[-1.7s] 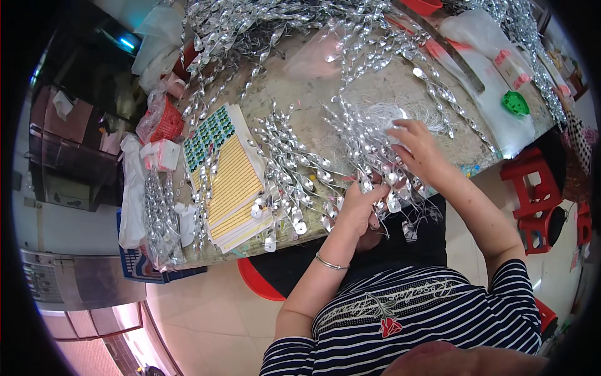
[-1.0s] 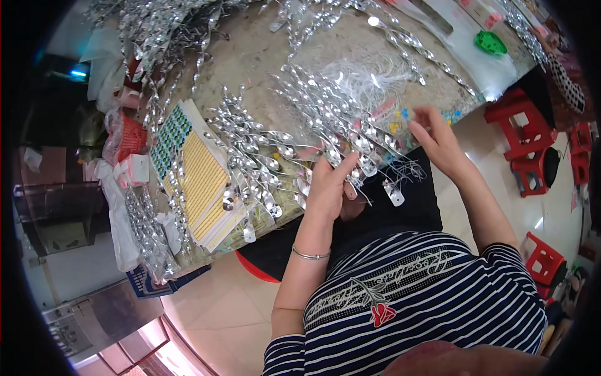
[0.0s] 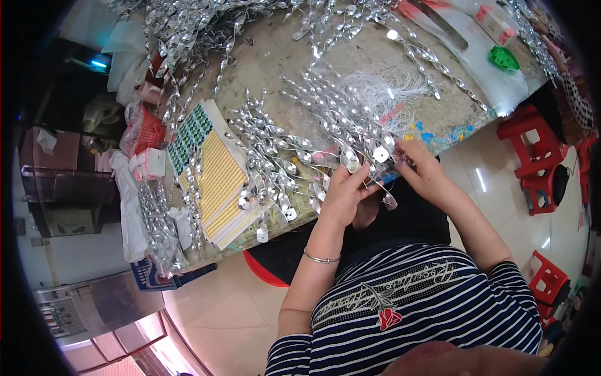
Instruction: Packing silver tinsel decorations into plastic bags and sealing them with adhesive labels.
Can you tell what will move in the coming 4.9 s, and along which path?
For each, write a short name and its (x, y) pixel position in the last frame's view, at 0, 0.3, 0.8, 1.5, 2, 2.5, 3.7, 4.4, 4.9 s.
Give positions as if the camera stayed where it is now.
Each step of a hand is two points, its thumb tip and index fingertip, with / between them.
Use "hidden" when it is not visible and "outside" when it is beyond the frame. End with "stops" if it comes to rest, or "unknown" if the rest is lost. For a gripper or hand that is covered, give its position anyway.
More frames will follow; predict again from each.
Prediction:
clear plastic bag with red strip: (338, 108) (337, 107) (333, 105) (329, 102) (329, 101) (332, 102) (334, 103) (333, 95) (311, 29)
bunch of silver spiral decorations: (346, 122) (345, 118) (344, 116) (342, 115) (342, 115) (342, 115) (342, 115) (345, 111) (308, 26)
left hand: (364, 164)/(367, 155) (369, 164)/(369, 156) (372, 163)/(356, 166) (333, 152)/(303, 143) (329, 146)/(317, 150) (333, 145)/(306, 137) (334, 146)/(320, 137) (306, 118)/(294, 110) (249, 64)/(242, 58)
right hand: (398, 164)/(396, 140) (397, 145)/(386, 126) (387, 104)/(387, 82) (383, 99)/(381, 77) (374, 97)/(372, 74) (380, 89)/(375, 69) (381, 96)/(378, 75) (377, 63)/(366, 46) outside

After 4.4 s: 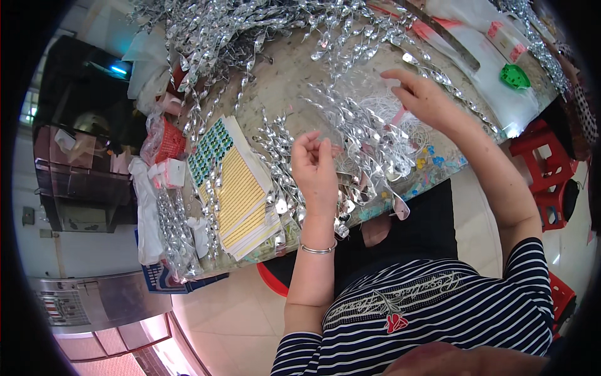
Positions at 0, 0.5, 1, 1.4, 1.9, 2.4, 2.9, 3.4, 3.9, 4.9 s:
clear plastic bag with red strip: (353, 120) (334, 56) (366, 115) (369, 119) (367, 120) (362, 121) (359, 118) (360, 116) (360, 119) (343, 122)
bunch of silver spiral decorations: (364, 136) (332, 54) (363, 119) (367, 120) (367, 120) (360, 117) (359, 112) (360, 116) (360, 117) (343, 122)
bunch of silver spiral decorations: (282, 164) (282, 164) (282, 164) (282, 164) (282, 164) (282, 164) (282, 164) (282, 164) (282, 164) (295, 177)
left hand: (327, 142)/(317, 132) (276, 89)/(269, 82) (360, 165)/(356, 154) (367, 179)/(364, 170) (369, 182)/(365, 171) (372, 185)/(370, 175) (374, 184)/(368, 170) (373, 183)/(361, 166) (371, 186)/(361, 169) (293, 215)/(274, 203)
right hand: (396, 89)/(385, 72) (382, 23)/(372, 22) (426, 101)/(416, 96) (435, 156)/(436, 139) (400, 186)/(404, 178) (398, 164)/(396, 150) (382, 132)/(377, 136) (374, 168)/(378, 175) (373, 177)/(369, 165) (304, 173)/(312, 139)

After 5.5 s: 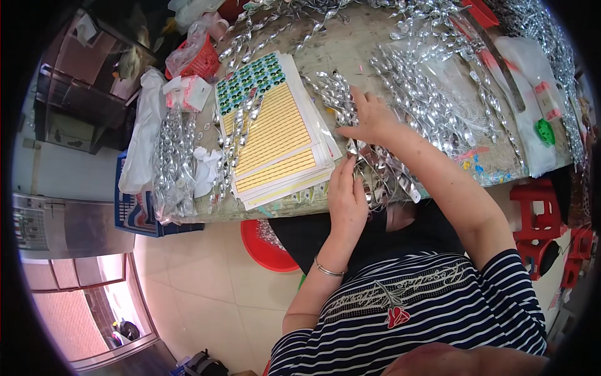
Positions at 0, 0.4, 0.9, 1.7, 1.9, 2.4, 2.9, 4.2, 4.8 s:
clear plastic bag with red strip: (423, 99) (423, 99) (423, 99) (423, 99) (423, 99) (423, 99) (423, 99) (440, 108) (442, 110)
bunch of silver spiral decorations: (362, 136) (363, 138) (374, 131) (372, 138) (371, 139) (376, 139) (376, 143) (507, 218) (488, 222)
left hand: (357, 179)/(352, 158) (371, 181)/(370, 164) (364, 189)/(357, 173) (374, 183)/(358, 160) (381, 187)/(365, 158) (372, 182)/(359, 160) (373, 178)/(372, 160) (430, 159)/(429, 133) (437, 138)/(441, 123)
right hand: (341, 132)/(356, 88) (348, 133)/(353, 90) (361, 114)/(367, 94) (357, 134)/(369, 115) (359, 139)/(365, 120) (364, 136)/(367, 117) (359, 142)/(366, 124) (496, 235)/(498, 218) (478, 251)/(474, 228)

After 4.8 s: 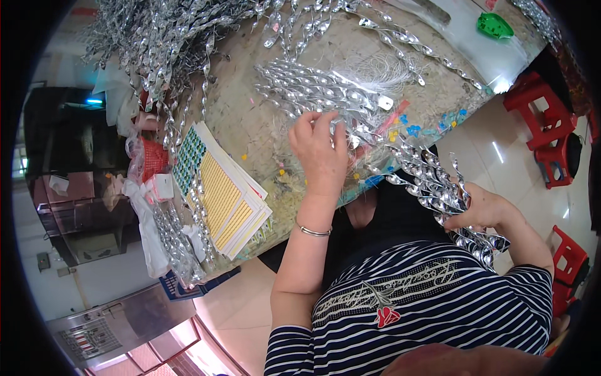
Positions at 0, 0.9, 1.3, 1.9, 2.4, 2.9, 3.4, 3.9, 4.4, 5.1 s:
clear plastic bag with red strip: (327, 100) (326, 111) (323, 107) (333, 111) (333, 112) (333, 113) (334, 112) (336, 111) (329, 107) (333, 103)
bunch of silver spiral decorations: (443, 193) (434, 176) (414, 177) (404, 172) (404, 173) (403, 165) (402, 165) (403, 169) (386, 162) (388, 155)
left hand: (340, 129)/(333, 114) (322, 148)/(321, 138) (339, 130)/(342, 118) (330, 99)/(327, 100) (338, 103)/(334, 101) (346, 103)/(342, 100) (344, 111)/(342, 102) (353, 109)/(346, 100) (370, 108)/(366, 98) (374, 112)/(373, 101)
right hand: (446, 226)/(438, 198) (428, 195)/(421, 172) (410, 201)/(402, 178) (409, 202)/(400, 174) (408, 202)/(398, 168) (403, 191)/(395, 157) (403, 191)/(398, 160) (406, 197)/(399, 166) (380, 184)/(375, 150) (380, 172)/(376, 146)

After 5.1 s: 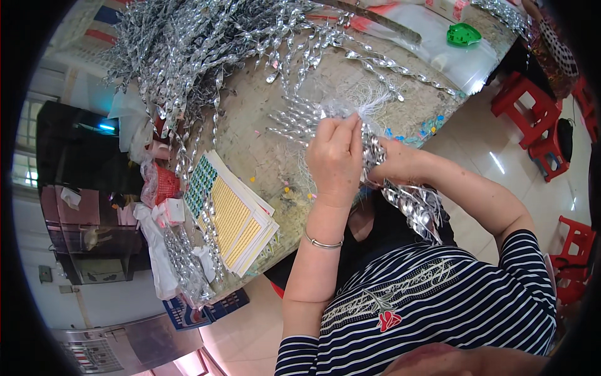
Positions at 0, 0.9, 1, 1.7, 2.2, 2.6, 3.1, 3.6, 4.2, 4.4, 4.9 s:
clear plastic bag with red strip: (324, 124) (314, 114) (311, 114) (318, 119) (335, 121) (334, 117) (326, 112) (239, 67) (196, 122) (254, 168) (270, 167)
bunch of silver spiral decorations: (300, 122) hidden hidden (305, 121) (325, 120) (322, 118) (319, 120) (230, 65) (192, 124) (239, 178) (257, 175)
bunch of silver spiral decorations: (376, 164) (339, 132) (337, 132) (334, 139) (350, 143) (349, 137) (349, 133) (238, 65) (198, 122) (257, 171) (273, 171)
left hand: (356, 125)/(353, 116) (354, 134)/(351, 126) (352, 134)/(350, 127) (348, 170)/(322, 155) (348, 169)/(338, 162) (347, 167)/(343, 173) (315, 141)/(320, 151) (187, 91)/(203, 104) (154, 155)/(164, 157) (222, 185)/(226, 189) (274, 213)/(277, 217)
right hand: (370, 179)/(365, 159) (317, 122)/(323, 99) (316, 122)/(322, 97) (355, 157)/(351, 124) (396, 130)/(396, 100) (395, 118)/(393, 110) (374, 85)/(379, 87) outside/(255, 4) (205, 66)/(203, 68) (289, 131)/(279, 127) (341, 174)/(338, 156)

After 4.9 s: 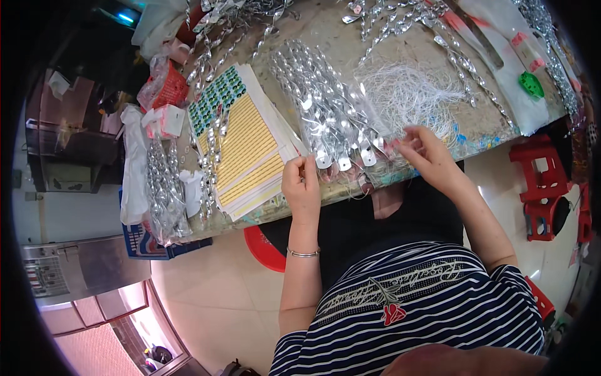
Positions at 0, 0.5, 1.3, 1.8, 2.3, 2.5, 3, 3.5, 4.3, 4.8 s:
bunch of silver spiral decorations: (327, 111) (327, 109) (324, 113) (326, 108) (324, 107) (327, 107) (331, 107) (331, 106) (323, 102) (326, 99)
left hand: (310, 158)/(309, 163) (323, 165)/(319, 169) (327, 167)/(322, 172) (327, 167)/(322, 171) (329, 168)/(325, 172) (331, 168)/(326, 170) (339, 170)/(326, 162) (347, 173)/(325, 158) stops
right hand: (405, 145)/(406, 126) (371, 163)/(369, 158) (372, 194)/(378, 175) (375, 169)/(378, 172) (373, 151)/(369, 127) (384, 142)/(381, 121) (399, 118)/(395, 96) (383, 148)/(376, 133) (347, 125)/(346, 118) (342, 160)/(333, 145)

